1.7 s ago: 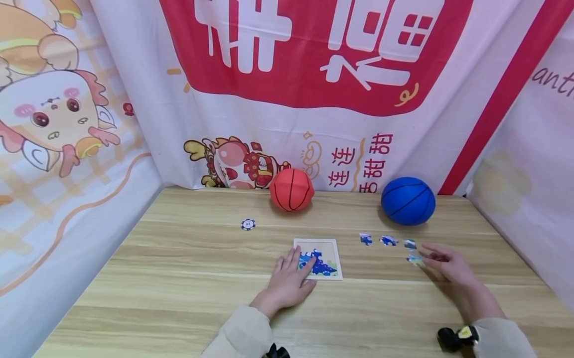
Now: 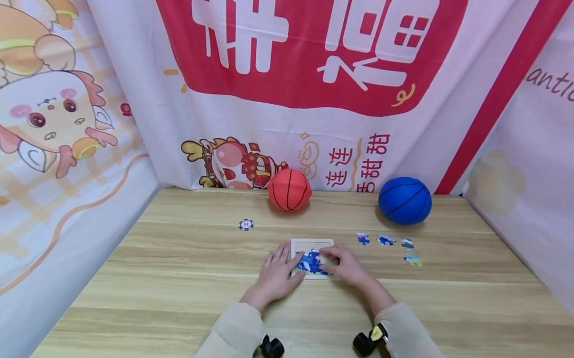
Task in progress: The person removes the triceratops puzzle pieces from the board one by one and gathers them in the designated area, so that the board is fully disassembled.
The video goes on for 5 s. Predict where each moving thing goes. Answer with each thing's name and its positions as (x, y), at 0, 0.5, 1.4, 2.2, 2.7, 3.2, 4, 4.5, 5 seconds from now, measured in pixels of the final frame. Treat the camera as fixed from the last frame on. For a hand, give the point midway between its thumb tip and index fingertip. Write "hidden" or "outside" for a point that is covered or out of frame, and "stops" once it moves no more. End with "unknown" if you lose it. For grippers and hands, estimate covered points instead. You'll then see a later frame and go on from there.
dark blue puzzle piece: (314, 257) (314, 257) (314, 255) (314, 255) (328, 248) (368, 244) (397, 252) (392, 256) (391, 256)
right hand: (315, 257) (313, 257) (314, 255) (313, 254) (327, 246) (367, 242) (395, 251) (392, 254) (390, 254)

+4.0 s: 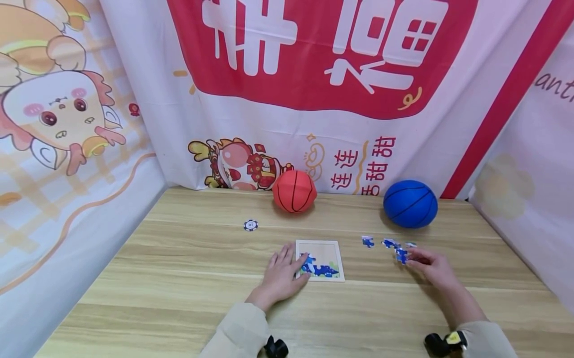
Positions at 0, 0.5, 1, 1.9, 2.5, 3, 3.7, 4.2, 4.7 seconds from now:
right hand: (400, 254) (397, 257) (395, 257) (396, 247) (360, 241) (326, 245) (308, 255) stops

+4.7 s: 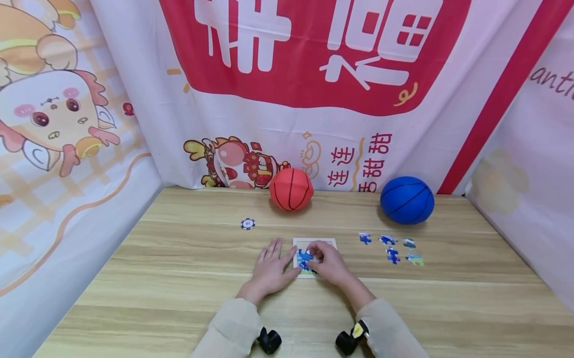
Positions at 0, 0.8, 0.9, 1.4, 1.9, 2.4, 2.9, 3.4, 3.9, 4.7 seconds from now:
sky blue puzzle piece: (305, 257) (308, 249) (312, 248) (347, 245) (376, 243) (376, 252) (372, 255) stops
right hand: (303, 256) (305, 250) (309, 249) (344, 244) (375, 242) (374, 249) (369, 253) (369, 253) (369, 249) (331, 264)

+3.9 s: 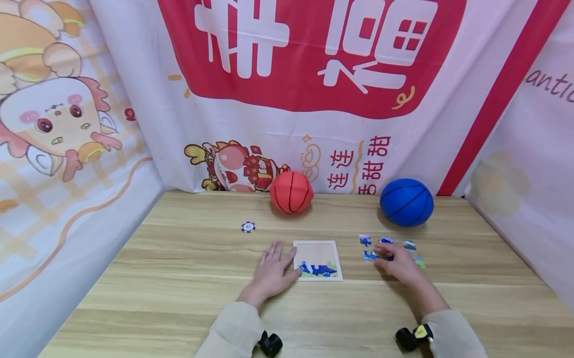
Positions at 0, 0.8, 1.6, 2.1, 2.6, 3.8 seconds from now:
blue and lime corner puzzle piece: (330, 271) (330, 271) (330, 271) (329, 269) (329, 268) (381, 262)
right hand: (369, 251) (331, 266) (327, 270) (328, 270) (328, 268) (379, 262)

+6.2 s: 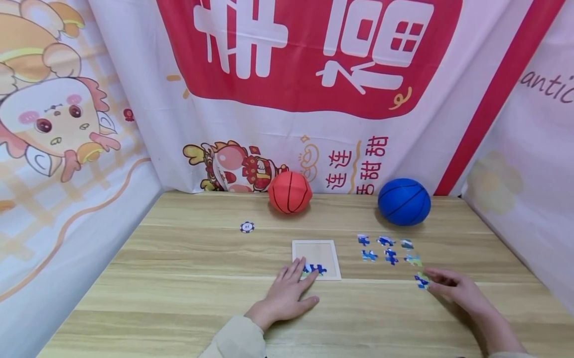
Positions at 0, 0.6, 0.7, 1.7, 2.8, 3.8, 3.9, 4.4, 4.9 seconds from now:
dark blue edge puzzle piece with green trim: (317, 268) (317, 268) (317, 268) (317, 268) (317, 268) (317, 269) (317, 269) (317, 269) (337, 260)
right hand: (422, 276) (393, 256) (376, 254) (315, 269) (313, 270) (313, 270) (313, 270) (314, 269) (335, 259)

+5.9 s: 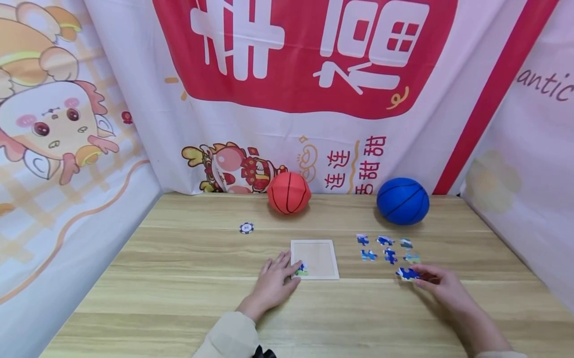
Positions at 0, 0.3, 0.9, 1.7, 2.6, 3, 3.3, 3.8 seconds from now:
blue and grass-green corner puzzle piece: (302, 270) (302, 270) (302, 270) (302, 270) (302, 270) (301, 268) (301, 268) (323, 261)
right hand: (407, 272) (400, 273) (396, 275) (360, 256) (300, 269) (300, 269) (300, 269) (319, 263)

